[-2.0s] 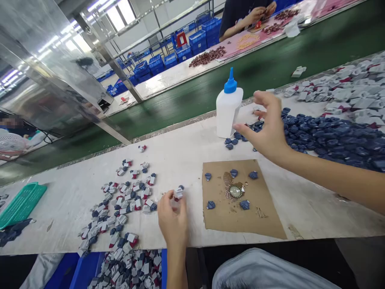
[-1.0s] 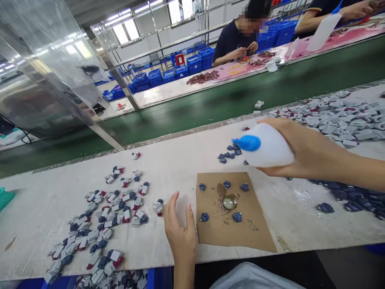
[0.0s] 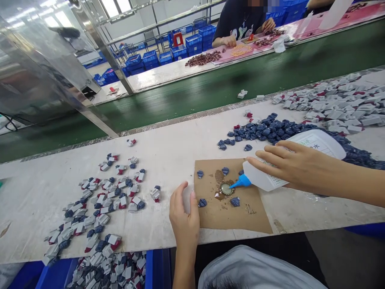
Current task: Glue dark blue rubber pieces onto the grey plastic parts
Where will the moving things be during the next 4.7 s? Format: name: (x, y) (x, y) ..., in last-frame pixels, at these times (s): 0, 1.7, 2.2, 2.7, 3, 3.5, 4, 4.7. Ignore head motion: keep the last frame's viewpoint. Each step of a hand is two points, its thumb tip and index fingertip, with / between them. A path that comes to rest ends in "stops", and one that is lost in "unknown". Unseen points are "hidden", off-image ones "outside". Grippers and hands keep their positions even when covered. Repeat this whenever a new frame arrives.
white glue bottle with blue nozzle: (289, 162) (192, 117) (143, 133) stops
grey plastic part: (242, 94) (242, 94) (242, 94) (189, 118) (211, 192) (204, 195) stops
left hand: (191, 194)/(187, 183) (173, 201)/(169, 191) unknown
right hand: (277, 169)/(249, 162) (186, 141)/(188, 109) (151, 135)/(147, 115) (183, 126)/(177, 119) (217, 192)/(197, 176) (223, 147)/(219, 149) (223, 155)/(225, 156) (223, 182)/(230, 183)

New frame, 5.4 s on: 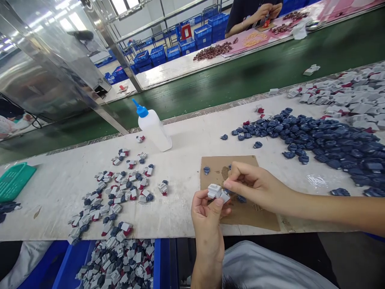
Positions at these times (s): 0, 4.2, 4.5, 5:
grey plastic part: (312, 70) (216, 191) (233, 197) (206, 190)
dark blue rubber piece: hidden (242, 181) (241, 188) (232, 184)
left hand: (222, 196)/(211, 192) (219, 189)/(212, 178) (242, 193)/(241, 186) (209, 190)/(203, 182)
right hand: (223, 186)/(234, 189) (239, 180)/(237, 191) (242, 188)/(227, 185) (240, 183)/(231, 187)

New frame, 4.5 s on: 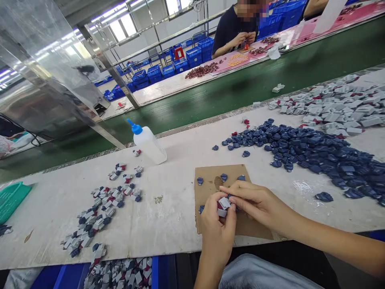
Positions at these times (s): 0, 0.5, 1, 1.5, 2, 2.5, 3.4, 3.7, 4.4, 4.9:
grey plastic part: (223, 206) (197, 202) (211, 203) (215, 208) (139, 202) hidden hidden hidden hidden hidden
grey plastic part: (279, 88) (279, 88) (279, 88) (279, 88) (238, 103) (214, 112) (209, 178) (206, 182) (198, 188) (193, 192)
dark blue rubber piece: (230, 197) (224, 193) (224, 197) (226, 207) hidden hidden hidden hidden hidden hidden
dark blue rubber piece: hidden hidden hidden hidden hidden hidden (244, 173) (242, 177) (232, 186) (235, 186)
left hand: (232, 202)/(231, 195) (201, 201)/(196, 193) (218, 206)/(213, 201) (224, 211)/(217, 206) (158, 201)/(145, 191) (172, 186)/(169, 180) (215, 186)/(212, 184) (212, 190)/(210, 187) (206, 192)/(205, 189) (201, 195)/(200, 191)
right hand: (230, 198)/(218, 195) (231, 192)/(224, 197) (226, 202)/(224, 199) (224, 211)/(228, 213) (226, 109)/(228, 99) (217, 121)/(215, 122) (241, 175)/(236, 176) (245, 180)/(240, 180) (238, 188)/(231, 185) (237, 187)/(233, 190)

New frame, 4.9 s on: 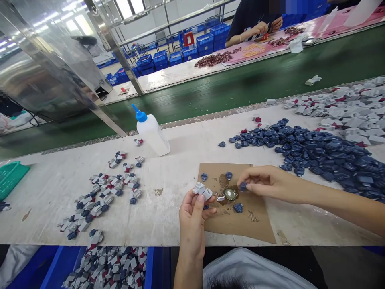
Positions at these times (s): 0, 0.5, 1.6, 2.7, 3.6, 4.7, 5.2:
grey plastic part: (203, 191) (200, 194) (220, 204) (145, 194) stops
grey plastic part: (313, 80) (313, 80) (313, 80) (240, 94) (216, 199) (199, 231) (194, 228)
dark blue rubber piece: (243, 186) (235, 192) (230, 202) hidden (149, 195) stops
dark blue rubber piece: hidden hidden hidden hidden (289, 162) (234, 191) (230, 193)
left hand: (205, 193)/(203, 188) (202, 195)/(200, 190) (226, 206)/(218, 201) (153, 196)/(133, 190) (194, 194)/(199, 191) (201, 209)/(200, 196) (210, 209)/(207, 197)
right hand: (243, 187)/(238, 190) (237, 195)/(235, 198) (228, 203)/(228, 205) (236, 101)/(238, 99) (287, 165)/(281, 164) (238, 191)/(227, 194) (232, 195)/(235, 198)

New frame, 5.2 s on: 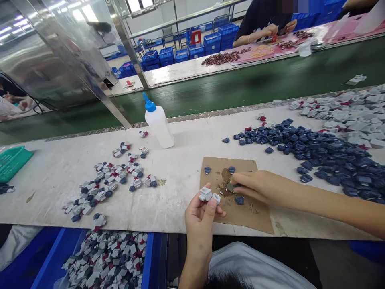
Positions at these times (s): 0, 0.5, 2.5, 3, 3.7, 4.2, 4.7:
grey plastic part: (209, 197) (220, 203) (174, 182) (200, 179) (199, 176) (155, 180) (158, 178)
small grey plastic piece: hidden hidden hidden (226, 178) (234, 173) (236, 120) (231, 187)
dark blue rubber piece: (232, 185) (234, 196) (181, 178) (209, 180) (211, 175) hidden hidden
left hand: (214, 196)/(211, 186) (233, 206)/(223, 203) (167, 178)/(175, 171) (195, 174)/(202, 166) (197, 173)/(205, 170) (156, 181)/(145, 173) (224, 182)/(226, 178)
right hand: (235, 187)/(237, 190) (235, 193)/(230, 196) unknown

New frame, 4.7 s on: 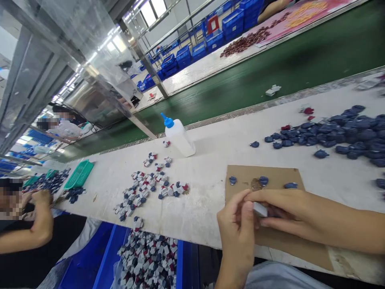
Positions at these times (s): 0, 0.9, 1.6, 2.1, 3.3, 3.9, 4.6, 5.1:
small grey plastic piece: (260, 210) (232, 204) (222, 197) (233, 143) stops
grey plastic part: (273, 90) (273, 90) (273, 90) (273, 90) (229, 207) (227, 221) (239, 218) (198, 193)
dark blue rubber piece: hidden hidden (289, 167) (311, 138) (265, 197) (249, 206) (250, 213) (209, 186)
left hand: (250, 202)/(254, 194) (232, 198)/(232, 192) (217, 196)/(221, 189) (236, 128)/(234, 121) (230, 200)/(223, 191) (238, 217)/(230, 211) (247, 215)/(237, 212) (204, 189)/(198, 183)
right hand: (257, 221)/(247, 214) (293, 132)/(286, 135) (283, 175)/(276, 171) (317, 135)/(308, 136) (271, 201)/(261, 200) (254, 207)/(247, 205) (249, 216)/(252, 216) (268, 109)/(260, 120)

